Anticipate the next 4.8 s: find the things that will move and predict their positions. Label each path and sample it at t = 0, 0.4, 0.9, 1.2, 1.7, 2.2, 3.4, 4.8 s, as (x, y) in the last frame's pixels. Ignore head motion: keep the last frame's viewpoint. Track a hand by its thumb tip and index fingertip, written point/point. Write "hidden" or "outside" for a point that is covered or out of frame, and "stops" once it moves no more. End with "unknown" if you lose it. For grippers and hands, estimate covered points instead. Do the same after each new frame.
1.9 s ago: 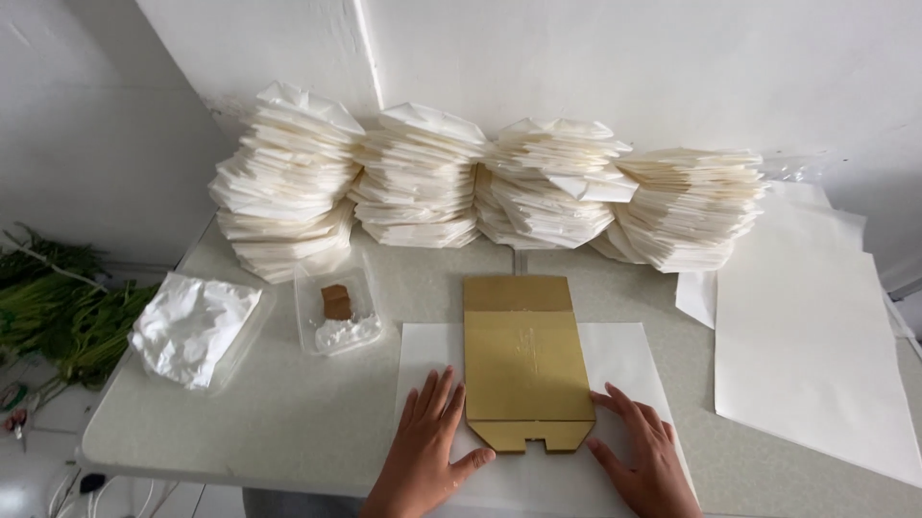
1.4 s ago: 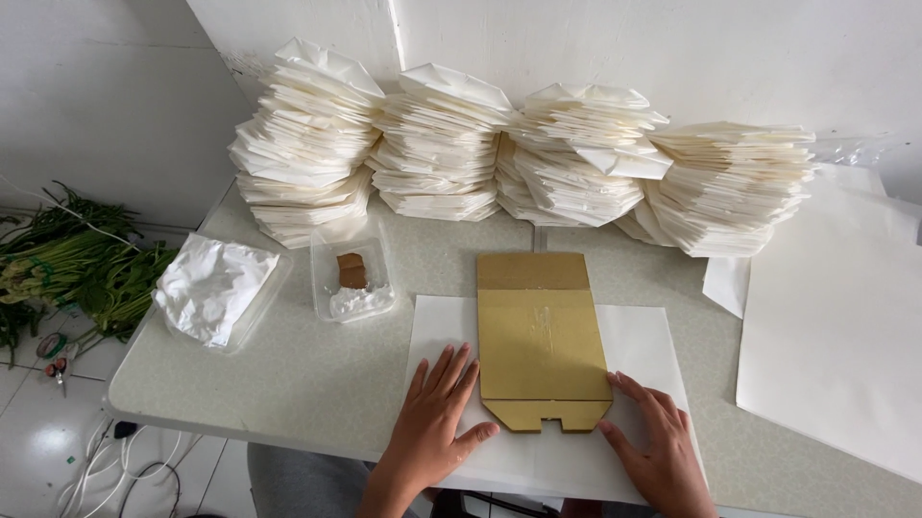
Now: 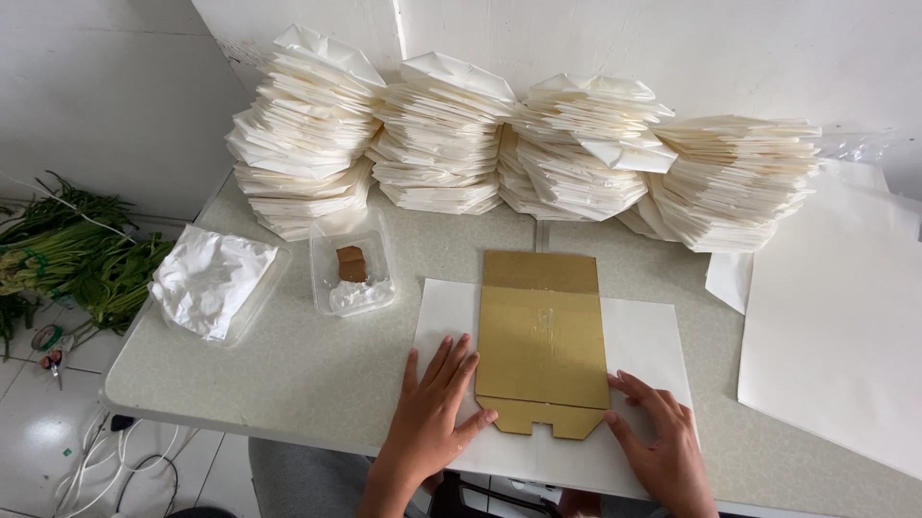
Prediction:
right hand: (606, 416)/(614, 378) (605, 420)/(615, 379) (593, 423)/(608, 373) stops

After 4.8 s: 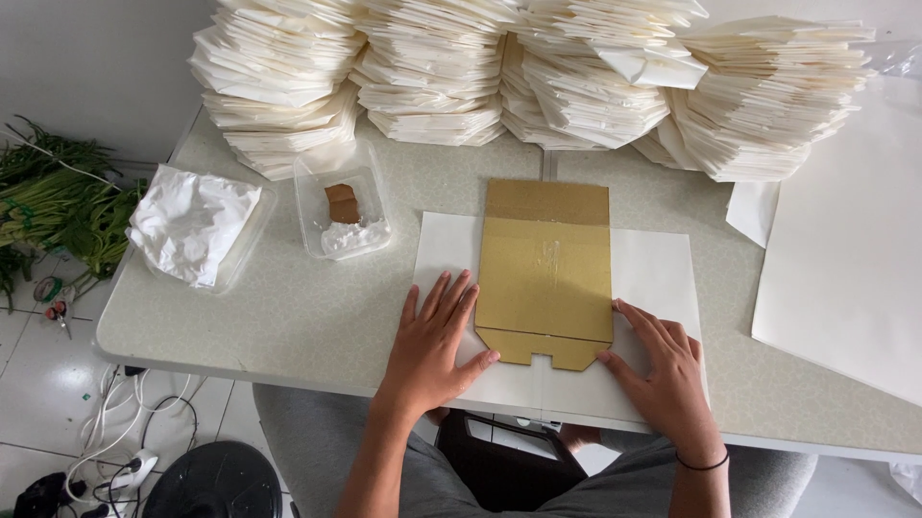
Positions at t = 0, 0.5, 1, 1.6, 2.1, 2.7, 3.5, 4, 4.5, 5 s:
left hand: (495, 352)/(475, 285) (495, 350)/(476, 285) (498, 351)/(478, 288) (490, 338)/(474, 284) (453, 310)/(403, 283) (419, 270)/(443, 250) (531, 309)/(532, 255) (533, 309)/(533, 254) (507, 254)/(508, 208) (513, 428)/(522, 347)
right hand: (601, 357)/(616, 304) (600, 353)/(615, 304) (602, 352)/(616, 303) (611, 345)/(624, 301) (633, 335)/(656, 306) (632, 336)/(653, 306) (604, 346)/(612, 295) (560, 304)/(560, 244) (532, 265)/(534, 213) (538, 266)/(534, 219)

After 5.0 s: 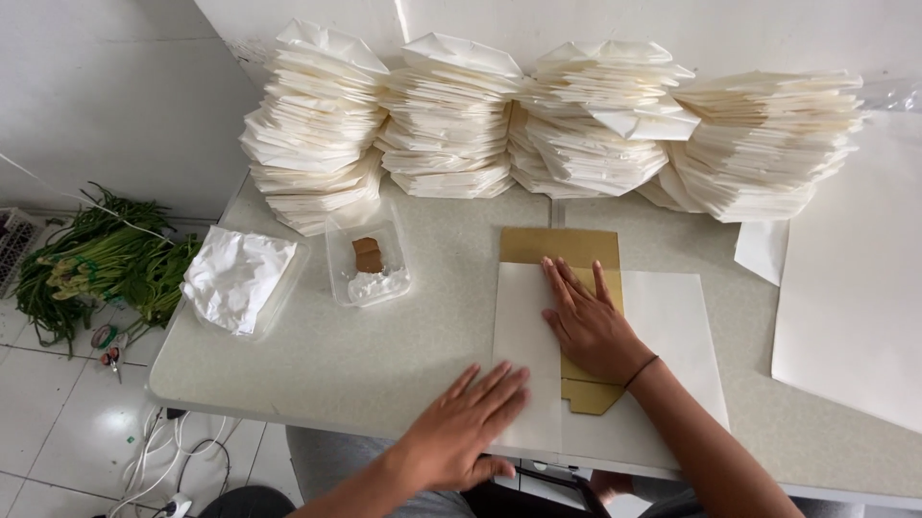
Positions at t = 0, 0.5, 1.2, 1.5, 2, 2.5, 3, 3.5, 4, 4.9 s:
left hand: (523, 476)/(534, 393) (525, 337)/(536, 312) (534, 313)/(531, 290) (533, 313)/(531, 292) (535, 314)/(534, 293) (541, 312)/(536, 293) (539, 313)/(529, 296) (538, 312)/(533, 293) (541, 313)/(539, 296) (539, 314)/(546, 294)
right hand: (547, 313)/(540, 268) (550, 308)/(543, 262) (686, 273)/(748, 250) (686, 278)/(726, 273) (672, 303)/(715, 292) (642, 300)/(647, 263) (576, 289)/(603, 254) (553, 300)/(576, 257) (563, 308)/(582, 257) outside/(620, 438)

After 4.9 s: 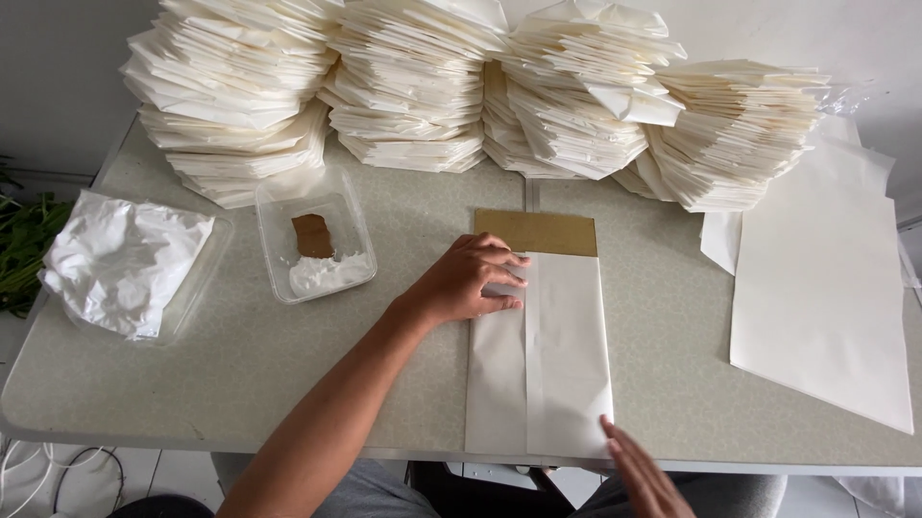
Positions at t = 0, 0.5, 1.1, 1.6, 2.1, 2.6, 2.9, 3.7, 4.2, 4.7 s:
white paper sheet: (537, 354) (541, 350) (532, 360) (534, 335) (530, 320) stops
small brown cardboard scrap: (313, 236) (313, 236) (313, 236) (313, 236) (306, 209) (317, 189) (312, 187) (303, 192) stops
left hand: (519, 308)/(524, 285) (521, 306)/(512, 281) (523, 297)/(512, 279) (531, 299)/(521, 278) (524, 275)/(511, 272) (520, 283)/(513, 274) (519, 285)/(516, 271) (529, 301)/(517, 279) (529, 302)/(515, 280) (520, 284)/(514, 280)
right hand: outside/(610, 439) (627, 445)/(676, 428) (472, 375)/(478, 323) (298, 246)/(296, 226) (317, 191)/(285, 159) (321, 180)/(310, 179) (303, 194)/(300, 191) (294, 274)/(297, 247) (297, 277)/(302, 253) (291, 257)/(296, 251)

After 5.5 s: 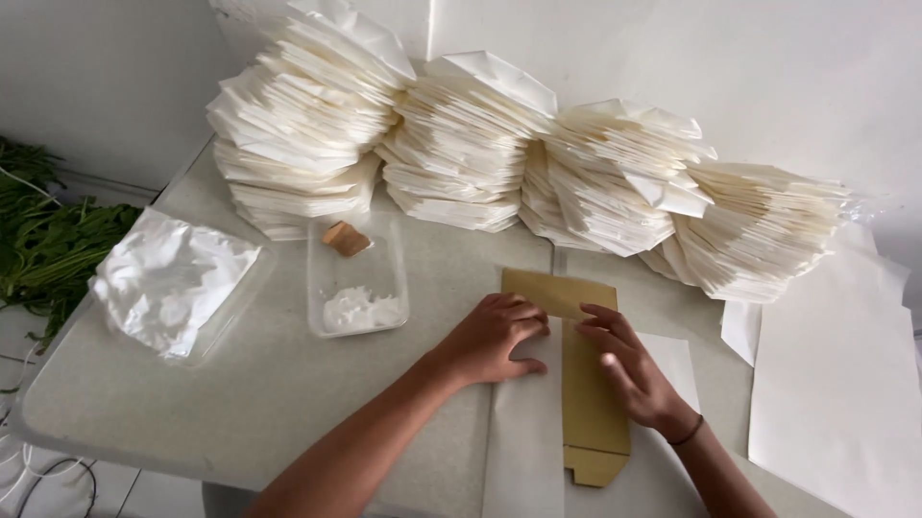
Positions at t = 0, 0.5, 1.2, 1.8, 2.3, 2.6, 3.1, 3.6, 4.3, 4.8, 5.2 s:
left hand: (542, 374)/(544, 334) (542, 372)/(537, 329) (543, 371)/(541, 324) (544, 373)/(541, 323) (541, 373)/(542, 324) (543, 374)/(542, 325) (543, 381)/(542, 323) (543, 382)/(542, 317) stops
right hand: (604, 357)/(574, 330) (586, 361)/(556, 339) (602, 353)/(560, 344) (599, 347)/(563, 328) (596, 348)/(563, 334) (598, 364)/(558, 352) (590, 360)/(559, 335) (591, 365)/(559, 345) (603, 403)/(559, 399) (589, 377)/(557, 345) (595, 415)/(556, 402)

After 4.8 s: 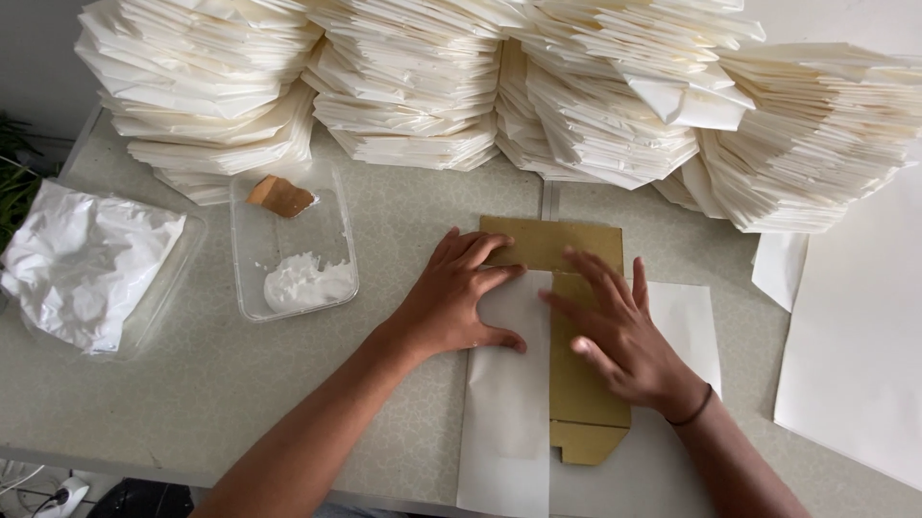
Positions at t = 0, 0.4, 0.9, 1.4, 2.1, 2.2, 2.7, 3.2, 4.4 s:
right hand: (573, 348)/(538, 306) (573, 402)/(535, 375) (572, 406)/(536, 367) (569, 443)/(540, 420) (565, 443)/(538, 419) (571, 456)/(536, 430) (561, 321)/(546, 272) (569, 349)/(534, 322) (568, 465)/(539, 434)

